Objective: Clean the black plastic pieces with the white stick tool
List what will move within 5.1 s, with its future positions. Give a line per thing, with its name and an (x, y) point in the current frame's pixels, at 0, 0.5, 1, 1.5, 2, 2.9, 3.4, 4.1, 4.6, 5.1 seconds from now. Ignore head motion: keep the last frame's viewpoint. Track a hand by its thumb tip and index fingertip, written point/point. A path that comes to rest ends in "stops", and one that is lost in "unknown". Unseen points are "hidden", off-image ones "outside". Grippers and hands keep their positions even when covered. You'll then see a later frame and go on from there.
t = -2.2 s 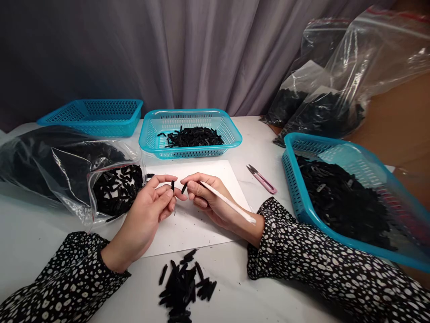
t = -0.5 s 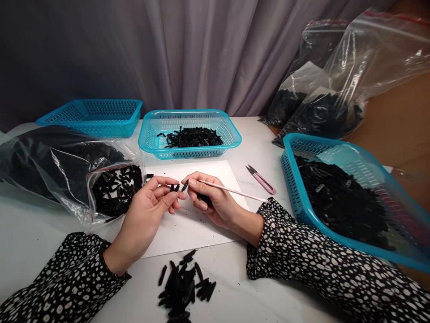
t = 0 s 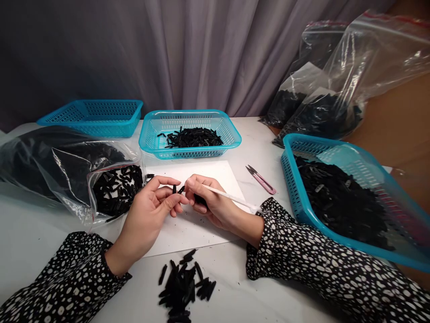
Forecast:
white stick tool with blade: (220, 193) (222, 196) (228, 187) (223, 195) (226, 191) (216, 200) (219, 199) (223, 189) (220, 196) (221, 193)
small black plastic piece: hidden hidden hidden hidden (169, 192) (178, 191) (171, 185) (177, 185) (180, 187) hidden
left hand: (183, 191)/(178, 184) (181, 186)/(176, 181) (186, 193)/(175, 182) (169, 187)/(174, 180) (168, 192)/(175, 192) (181, 188)/(173, 172) (174, 181)/(170, 174) (179, 186)/(169, 182) (179, 185)/(172, 184) (151, 207)/(149, 204)
right hand: (185, 179)/(189, 194) (185, 182)/(182, 186) (190, 174)/(193, 192) (183, 182)/(180, 188) (188, 181)/(180, 186) (179, 186)/(185, 196) (181, 183)/(184, 192) (189, 177)/(188, 185) (182, 184)/(186, 191) (184, 186)/(180, 185)

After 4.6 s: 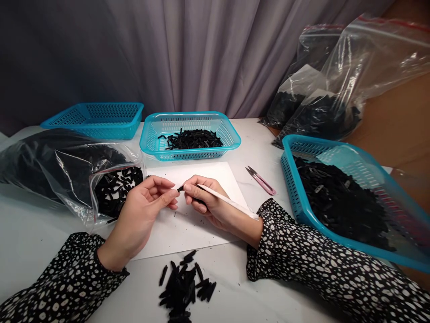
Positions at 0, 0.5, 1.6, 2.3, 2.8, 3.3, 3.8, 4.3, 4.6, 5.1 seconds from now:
white stick tool with blade: (220, 196) (221, 194) (222, 217) (224, 266) (213, 221) (216, 215) (221, 208) (220, 203) (222, 200) (219, 205)
small black plastic piece: hidden hidden hidden hidden hidden (170, 204) (164, 201) (168, 186) (166, 190) (168, 184)
left hand: (180, 187)/(173, 185) (152, 208)/(149, 205) (184, 189)/(179, 213) unknown
right hand: (182, 185)/(187, 192) (184, 187)/(180, 186) (178, 192)/(177, 194) (176, 266)/(172, 273) (174, 199)/(174, 205) (180, 190)/(174, 191) (182, 189)/(177, 186) (185, 182)/(185, 188) (187, 182)/(191, 190) (184, 181)/(187, 190)

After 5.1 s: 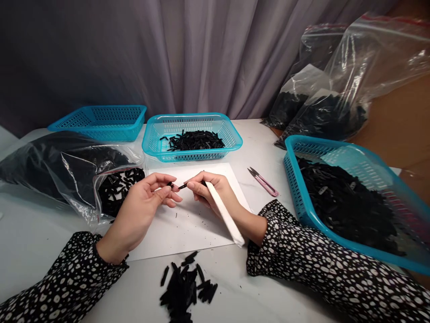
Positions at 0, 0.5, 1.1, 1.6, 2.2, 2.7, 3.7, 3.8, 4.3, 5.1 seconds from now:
white stick tool with blade: (220, 206) (215, 219) (218, 206) (221, 202) (225, 200) (225, 192) (225, 193) (226, 192) (225, 196) (230, 219)
small black plastic piece: (182, 187) (177, 248) stops
small black plastic piece: (170, 185) (175, 187) (174, 188) (174, 188) (176, 186) (177, 187) (179, 221) (177, 214) hidden hidden
left hand: (177, 184)/(175, 181) (178, 186)/(171, 180) (185, 189)/(177, 183) (185, 189)/(180, 184) (183, 183)/(183, 178) (186, 186)/(182, 178) (181, 220)/(186, 223) (177, 215)/(183, 217) (177, 140)/(181, 144) (178, 201)/(171, 197)
right hand: (185, 182)/(188, 191) (179, 203)/(184, 210) (184, 186)/(187, 194) (183, 184)/(190, 195) (186, 186)/(182, 188) (192, 177)/(187, 179) (192, 178)/(187, 179) (192, 178)/(187, 179) (191, 180)/(185, 180) (183, 195)/(181, 200)

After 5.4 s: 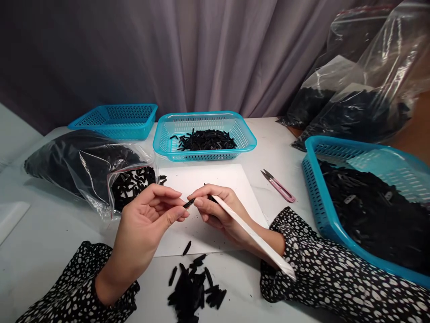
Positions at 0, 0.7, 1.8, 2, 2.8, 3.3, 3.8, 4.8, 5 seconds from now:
white stick tool with blade: (245, 227) (245, 226) (239, 218) (220, 174) (241, 268) (247, 272) (243, 277) (249, 267) (252, 273)
small black plastic piece: hidden hidden hidden (167, 193) (173, 212) (178, 214) (179, 213) (175, 220) (172, 224)
left hand: (187, 204)/(180, 196) (180, 199)/(181, 199) (183, 199)/(179, 198) (171, 188)/(167, 189) (181, 209)/(173, 208) (185, 211)/(176, 209) (186, 212)/(173, 208) (179, 215)/(176, 209) (176, 219)/(174, 216)
right hand: (192, 198)/(190, 201) (194, 195)/(201, 208) (189, 194)/(195, 206) (194, 144)/(198, 158) (187, 228)/(188, 224) (183, 230)/(187, 231) (184, 228)/(184, 230) (193, 235)/(190, 237) (194, 244)/(188, 243)

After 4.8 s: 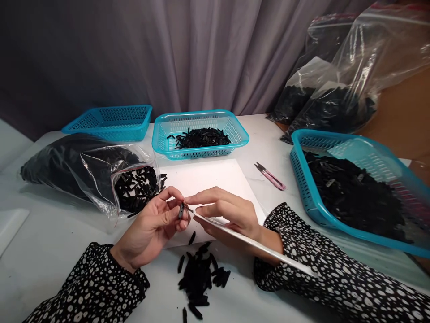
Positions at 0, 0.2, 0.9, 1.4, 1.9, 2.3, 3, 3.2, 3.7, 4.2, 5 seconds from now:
white stick tool with blade: (250, 242) (253, 246) (257, 251) (253, 261) (262, 243) (265, 243) (276, 231) (269, 242) (265, 251) (249, 263) (246, 192)
small black plastic piece: (181, 211) (180, 214) (179, 219) (181, 221) (179, 225) (179, 226) (185, 220) (183, 212) (185, 209) (188, 206) (180, 238)
left hand: (185, 206)/(182, 201) (183, 208)/(180, 207) (184, 211)/(181, 214) (186, 216)/(182, 218) (186, 221)/(179, 219) (187, 222)/(180, 222) (189, 215)/(192, 201) (187, 207)/(180, 207) (187, 206)/(181, 207) (189, 206)/(181, 207) (181, 238)/(181, 236)
right hand: (200, 222)/(197, 224) (201, 228)/(196, 229) (203, 229)/(192, 235) (200, 225)/(205, 242) (211, 237)/(203, 240) (211, 240)/(200, 244) (208, 202)/(210, 213) (203, 215)/(203, 220) (201, 223)/(197, 228) (204, 211)/(196, 222) (206, 181)/(208, 188)

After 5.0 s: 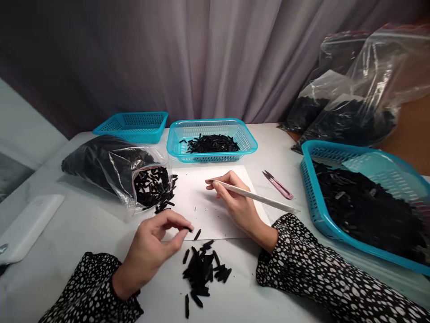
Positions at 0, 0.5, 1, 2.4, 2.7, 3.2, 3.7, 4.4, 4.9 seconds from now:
white stick tool with blade: (250, 195) (246, 191) (246, 189) (191, 199) (205, 200) (228, 209) (230, 210) (222, 209) (219, 209)
small black plastic piece: hidden hidden hidden hidden hidden (203, 185) (205, 184) (205, 229) (205, 229)
left hand: (188, 229)/(189, 227) (190, 139)/(191, 139) (177, 204)/(175, 190) unknown
right hand: (213, 181)/(215, 188) (209, 190)/(215, 199) (212, 189)/(218, 198) (183, 183)/(175, 179) (192, 178)/(193, 184) (203, 182)/(208, 192) (206, 181)/(209, 191) (200, 196)/(200, 195) (202, 186)/(199, 186)

